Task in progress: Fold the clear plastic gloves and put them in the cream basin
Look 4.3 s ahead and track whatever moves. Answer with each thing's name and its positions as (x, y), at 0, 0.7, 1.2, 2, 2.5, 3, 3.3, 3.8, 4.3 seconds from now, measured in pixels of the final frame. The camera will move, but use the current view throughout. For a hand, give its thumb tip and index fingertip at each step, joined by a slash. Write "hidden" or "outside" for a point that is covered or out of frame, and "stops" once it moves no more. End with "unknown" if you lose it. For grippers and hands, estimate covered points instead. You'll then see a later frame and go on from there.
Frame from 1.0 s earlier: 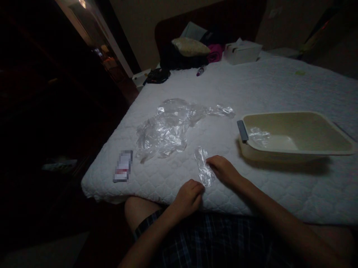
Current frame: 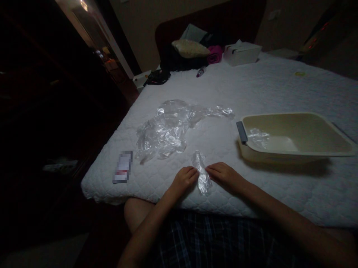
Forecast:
clear plastic glove: (201, 173) (199, 169) (197, 162) (194, 162) (195, 163) (201, 164) (202, 166) stops
left hand: (196, 178)/(201, 174) (194, 174)/(196, 172) (194, 169)/(193, 173) (188, 170)/(193, 163) (191, 168)/(195, 163) (197, 165)/(198, 165) (197, 166)/(197, 169) stops
right hand: (210, 177)/(204, 171) (207, 171)/(205, 170) (206, 163)/(204, 162) (199, 167)/(193, 163) (200, 167)/(196, 160) (210, 157)/(207, 149) (207, 161)/(207, 152) (204, 162)/(203, 159) (204, 162)/(204, 163)

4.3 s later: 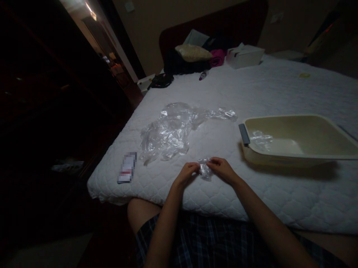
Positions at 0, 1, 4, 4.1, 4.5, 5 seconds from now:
clear plastic glove: (205, 169) (269, 129) hidden hidden hidden hidden
left hand: (201, 167)/(201, 172) (187, 159)/(191, 159) (187, 159)/(192, 159) (187, 159)/(192, 159) (188, 159)/(192, 160) (176, 163)/(179, 164)
right hand: (207, 164)/(206, 165) (272, 124)/(271, 126) unknown

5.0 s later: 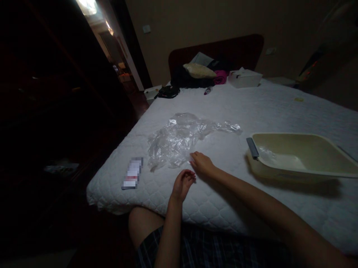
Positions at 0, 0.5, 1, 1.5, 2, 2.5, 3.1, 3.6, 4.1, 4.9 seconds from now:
clear plastic glove: (184, 156) (206, 149) (213, 170) (212, 174) (208, 182) (212, 189) (218, 178) (214, 181) (230, 181) (216, 182)
left hand: (185, 171)/(188, 172) (186, 172)/(189, 173) (210, 170)/(210, 166) (207, 169)/(209, 167) (198, 165)/(201, 170) (213, 173)/(211, 172) (209, 172)/(205, 172) (200, 168)/(198, 164) (203, 168)/(207, 169) (203, 171)/(197, 173)
right hand: (192, 162)/(191, 158) (210, 155)/(211, 156) (214, 169)/(215, 170) (214, 168)/(219, 175) (231, 159)/(230, 166) (215, 170)/(213, 174) (225, 164)/(225, 167) (224, 163)/(224, 166) (235, 162)/(228, 164) (228, 164)/(227, 166)

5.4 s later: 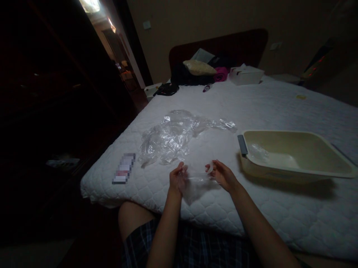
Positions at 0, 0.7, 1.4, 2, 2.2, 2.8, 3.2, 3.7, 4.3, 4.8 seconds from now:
clear plastic glove: (198, 185) (201, 195) (211, 189) (209, 183) (207, 184) (214, 191) (213, 194) (209, 189) (206, 190) (205, 191)
left hand: (182, 168)/(181, 169) (201, 177)/(198, 174) (195, 169)/(200, 170) (193, 167)/(197, 167) (195, 168)/(198, 167) (187, 163)/(199, 169) (184, 164)/(196, 171) (184, 163)/(194, 164) (188, 168)/(193, 164) (188, 168)/(196, 166)
right hand: (216, 161)/(213, 163) (213, 172)/(208, 180) (222, 173)/(222, 173) (219, 167)/(214, 163) (221, 160)/(211, 163) (220, 171)/(213, 162) (213, 174)/(206, 165) (212, 179)/(206, 162) (212, 169)/(206, 162) (213, 166)/(210, 161)

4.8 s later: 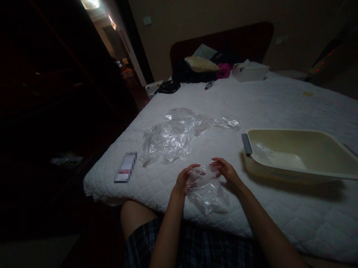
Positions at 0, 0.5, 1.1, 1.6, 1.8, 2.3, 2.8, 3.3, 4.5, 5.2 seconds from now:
clear plastic glove: (207, 191) (213, 191) (213, 196) (214, 196) (214, 197) (213, 193) (222, 189) (212, 189) (203, 190) (202, 190)
left hand: (190, 167)/(198, 166) (191, 165)/(200, 165) (202, 173)/(205, 170) (200, 171)/(203, 168) (200, 172)/(204, 170) (200, 171)/(204, 169) (200, 181)/(197, 180) (183, 188)/(186, 183) (189, 190)/(186, 185) (179, 191)/(178, 189)
right hand: (216, 166)/(213, 161) (223, 165)/(222, 162) (222, 166)/(219, 163) (221, 158)/(217, 156) (206, 161)/(204, 159) (206, 156)/(208, 160) (216, 149)/(217, 151) (201, 155)/(203, 158) (222, 168)/(225, 171) (222, 162)/(227, 169)

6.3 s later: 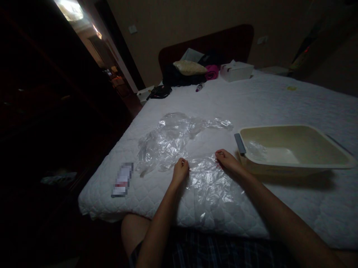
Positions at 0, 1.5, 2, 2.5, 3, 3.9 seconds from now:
clear plastic glove: (211, 187) (209, 183) (208, 183) (207, 185) (205, 189) (204, 190)
left hand: (188, 162)/(188, 165) (168, 174)/(169, 175) (178, 181)/(180, 179) (177, 186)/(183, 181) (181, 181)/(181, 182) (182, 177)/(181, 181)
right hand: (215, 155)/(216, 155) (184, 193)/(186, 190) (184, 200)/(182, 200) (185, 185)/(185, 188) (192, 173)/(191, 176) (190, 174)/(188, 174)

